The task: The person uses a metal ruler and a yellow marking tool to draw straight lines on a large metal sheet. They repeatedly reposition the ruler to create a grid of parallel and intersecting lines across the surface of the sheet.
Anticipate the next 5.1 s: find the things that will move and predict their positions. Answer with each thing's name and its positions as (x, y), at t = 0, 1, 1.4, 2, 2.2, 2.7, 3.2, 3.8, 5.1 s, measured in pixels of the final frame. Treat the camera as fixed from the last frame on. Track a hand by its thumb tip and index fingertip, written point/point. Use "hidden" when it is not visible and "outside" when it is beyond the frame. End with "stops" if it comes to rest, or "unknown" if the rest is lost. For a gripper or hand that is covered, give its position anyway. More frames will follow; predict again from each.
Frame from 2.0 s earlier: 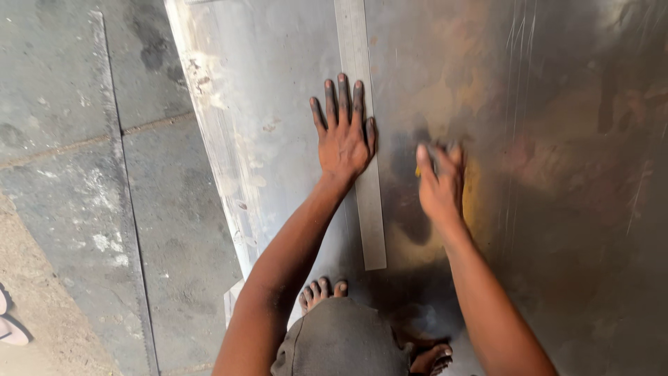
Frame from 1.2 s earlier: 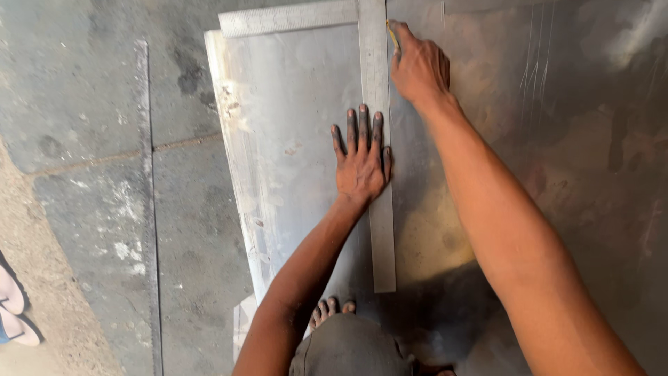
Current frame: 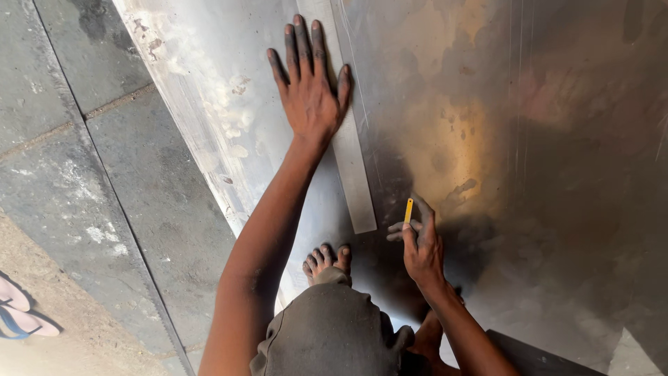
L-shaped steel square ruler: (329, 75) (336, 71) (334, 60) (333, 66) (337, 73) (335, 65) (334, 59) (338, 54) outside
yellow marking tool: (408, 212) hidden hidden hidden hidden (387, 221) (398, 6) (347, 21) hidden
left hand: (347, 66)/(314, 23) (347, 60)/(311, 15) (349, 57)/(312, 9) (347, 60)/(314, 11) (346, 60)/(315, 15) (348, 64)/(313, 18) (347, 55)/(314, 11) (341, 58)/(319, 14) (383, 25)/outside
right hand: (407, 226)/(414, 200) (358, 227)/(381, 211) (358, 224)/(381, 209) (357, 227)/(380, 211) (357, 227)/(381, 212) (365, 225)/(384, 206) (400, 26)/(411, 1) (340, 37)/outside outside

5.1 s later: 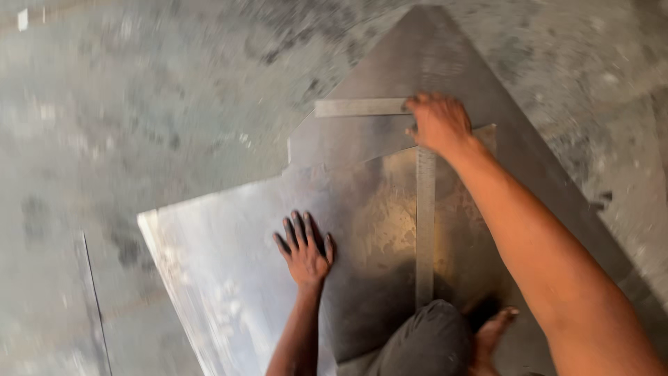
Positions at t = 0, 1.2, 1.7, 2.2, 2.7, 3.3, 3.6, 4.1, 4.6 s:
L-shaped steel square ruler: (426, 204) (429, 183) (410, 166) (359, 207) (351, 156) (343, 173) (356, 177) (355, 155) (356, 168)
left hand: (327, 234)/(305, 212) (319, 226)/(293, 212) (450, 333)/(432, 346) (456, 300)/(442, 298) (469, 265)/(440, 275) (484, 242)/(464, 250) (494, 233)/(477, 235) (494, 229)/(478, 231) (497, 236)/(481, 236)
right hand: (408, 132)/(411, 104) (538, 143)/(548, 117) (366, 105)/(357, 77) (427, 129)/(413, 118) (461, 174)/(446, 162) (460, 128)/(456, 117) (486, 164)/(467, 178) (484, 144)/(470, 162) (484, 144)/(472, 165)

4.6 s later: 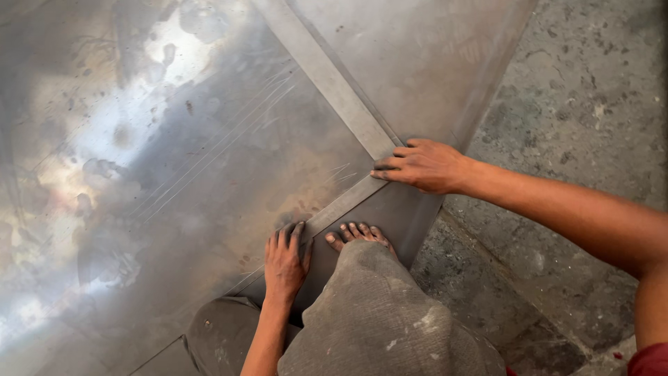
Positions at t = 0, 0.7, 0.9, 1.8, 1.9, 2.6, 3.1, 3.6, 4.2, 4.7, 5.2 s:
L-shaped steel square ruler: (318, 66) (317, 60) (321, 68) (354, 46) (354, 47) (347, 56) (327, 50) (317, 45) (314, 61) (329, 77) (305, 75)
yellow marking tool: hidden hidden hidden hidden hidden hidden hidden hidden (392, 162) outside outside
left hand: (310, 241)/(300, 222) (307, 243)/(298, 223) (306, 244)/(297, 225) (314, 243)/(304, 221) (314, 242)/(305, 221) (315, 247)/(303, 223) (310, 246)/(298, 223) (312, 192)/(290, 165) (344, 93)/(291, 25) (348, 96)/(296, 35) (342, 99)/(291, 36)
right hand: (405, 173)/(376, 173) (400, 173)/(379, 173) (400, 174)/(381, 175) (428, 167)/(391, 160) (427, 167)/(392, 160) (421, 167)/(390, 167) (408, 171)/(389, 171) (406, 172)/(388, 170) (402, 167)/(381, 157) outside (394, 145)/(374, 111)

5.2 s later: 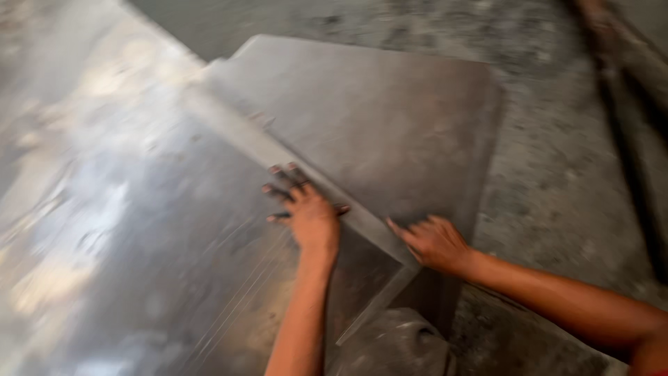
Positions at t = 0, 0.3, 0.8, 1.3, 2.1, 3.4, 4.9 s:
L-shaped steel square ruler: (297, 172) (302, 179) (308, 177) (322, 185) (330, 188) (312, 185) (314, 182)
yellow marking tool: (306, 137) (356, 170) (238, 113) (431, 239) hidden hidden hidden
left hand: (348, 207)/(289, 166) (349, 208)/(287, 166) (346, 203)/(288, 162) (343, 203)/(291, 171) (342, 344)/(329, 331) (338, 348)/(323, 334) (340, 349)/(322, 332)
right hand: (405, 238)/(380, 212) (367, 185)/(363, 164) (238, 114)/(220, 99) (446, 250)/(436, 233) (416, 262)/(394, 264) stops

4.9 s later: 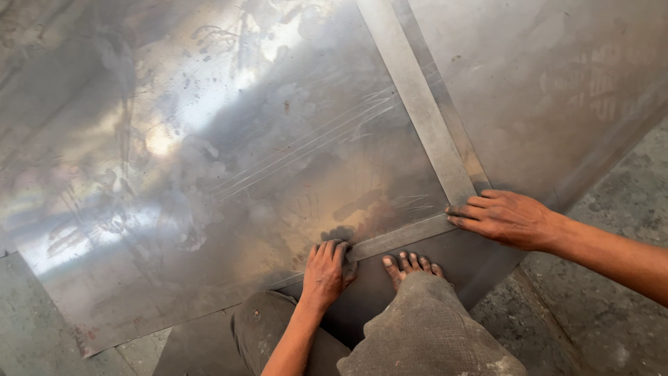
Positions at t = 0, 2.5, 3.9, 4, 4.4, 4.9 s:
L-shaped steel square ruler: (414, 92) (409, 76) (426, 86) (426, 85) (302, 115) (283, 188)
left hand: (352, 269)/(345, 243) (410, 95)/(402, 50) (369, 262)/(351, 239) (370, 259)/(353, 238) (371, 279)/(357, 266) (279, 201)/(242, 183)

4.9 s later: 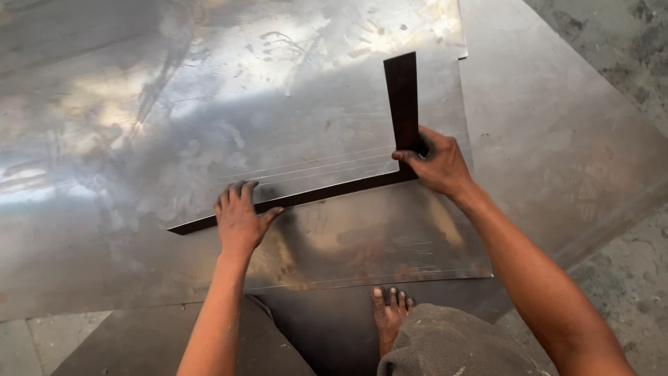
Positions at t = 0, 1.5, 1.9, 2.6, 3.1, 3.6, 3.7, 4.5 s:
L-shaped steel square ruler: (297, 198) (340, 223) (341, 224) (341, 224) (345, 223) (343, 225) stops
yellow marking tool: hidden (533, 246) (482, 237) (462, 228) (462, 227) (463, 227) (462, 228) (459, 233)
left hand: (285, 210)/(256, 182) (319, 239)/(300, 219) (317, 241)/(300, 221) (318, 240)/(301, 220) (319, 239)/(302, 218) (318, 241)/(302, 220) (319, 240)/(306, 216) (317, 243)/(309, 215)
right hand: (395, 157)/(405, 147) (532, 250)/(532, 239) (477, 240)/(478, 229) (465, 233)/(466, 229) (482, 274)/(476, 272) (470, 237)/(467, 232) (475, 266)/(467, 260) (454, 237)/(454, 226)

